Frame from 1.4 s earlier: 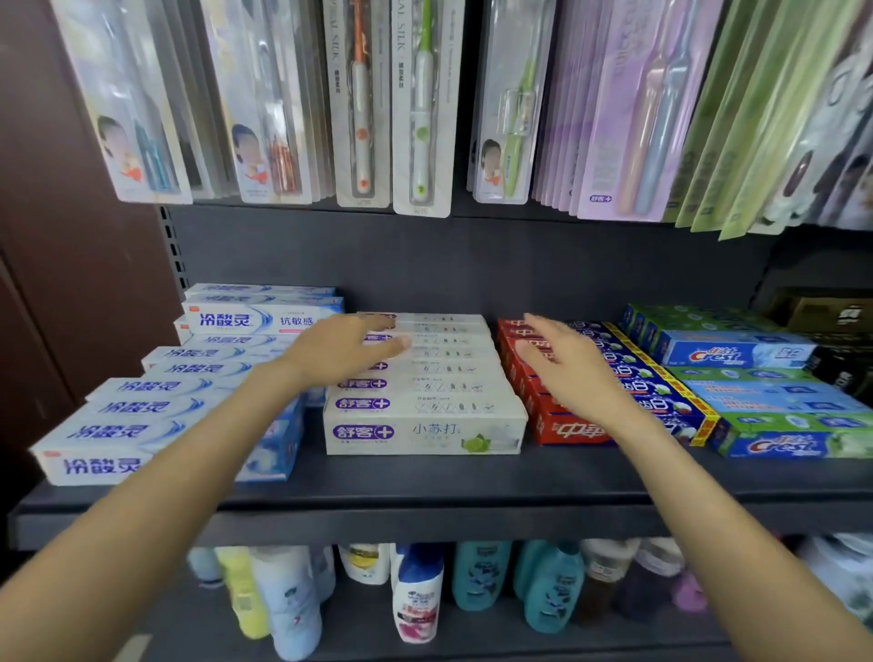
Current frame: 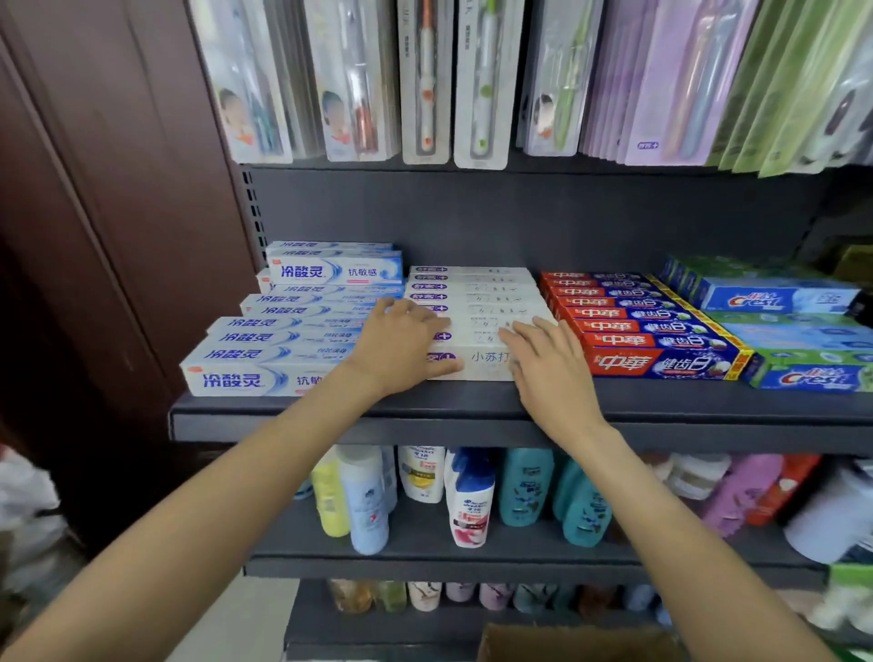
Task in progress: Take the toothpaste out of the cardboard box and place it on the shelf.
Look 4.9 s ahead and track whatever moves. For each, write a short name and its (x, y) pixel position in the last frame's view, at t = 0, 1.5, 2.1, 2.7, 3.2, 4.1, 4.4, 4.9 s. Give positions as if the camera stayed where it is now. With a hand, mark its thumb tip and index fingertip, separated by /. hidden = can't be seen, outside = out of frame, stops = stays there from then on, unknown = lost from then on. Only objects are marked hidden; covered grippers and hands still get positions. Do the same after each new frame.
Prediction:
stack of blue-and-white toothpaste boxes: (300, 325) (336, 339) (330, 331) (328, 332) (326, 334) (335, 333) (327, 326) (310, 322)
left hand: (464, 360)/(448, 317) (288, 273)/(279, 238) (271, 276)/(247, 246) (276, 293)/(266, 258) (274, 294)/(265, 257) (280, 285)/(269, 253) (257, 275)/(245, 269) (254, 307)/(251, 293)
right hand: (521, 378)/(508, 341) (358, 272)/(370, 243) (393, 273)/(393, 283) (385, 284)/(393, 287) (384, 282)/(392, 270) (359, 277)/(382, 245) (366, 264)/(387, 230) (348, 317)/(370, 333)

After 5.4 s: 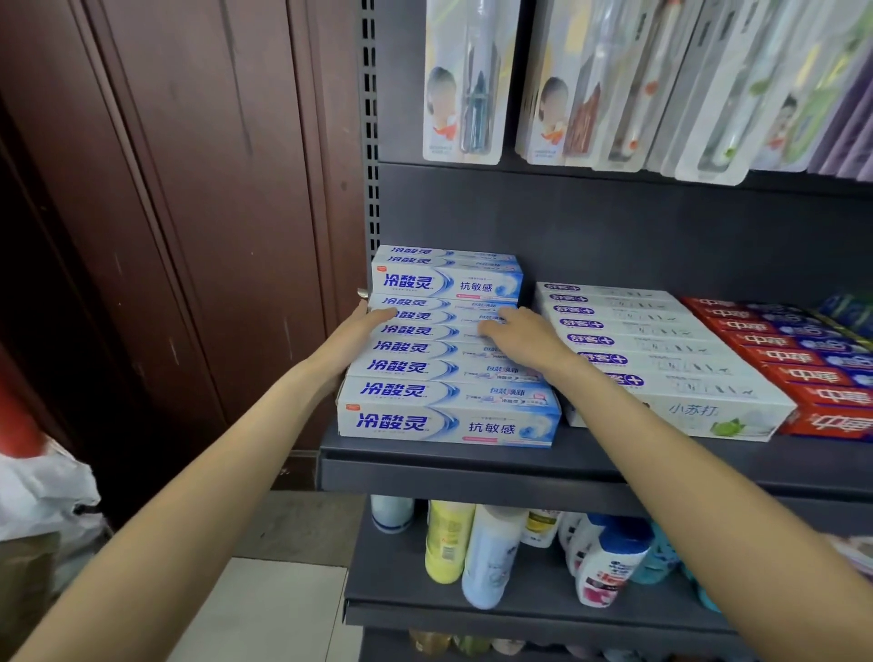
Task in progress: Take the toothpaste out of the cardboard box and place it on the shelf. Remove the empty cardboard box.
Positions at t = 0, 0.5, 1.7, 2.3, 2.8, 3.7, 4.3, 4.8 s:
stack of blue-and-white toothpaste boxes: (445, 345) (445, 347) (448, 354) (448, 346) (446, 345) (547, 398) hidden hidden
left hand: (403, 307)/(382, 295) (379, 290)/(358, 288) (406, 407)/(401, 333) (412, 290)/(374, 245) (410, 296)/(373, 246) (674, 601)/(661, 582) outside outside
right hand: (481, 322)/(485, 336) (469, 321)/(482, 284) (474, 384)/(496, 322) (482, 310)/(507, 257) (479, 310)/(504, 254) (722, 614)/(700, 576) outside outside

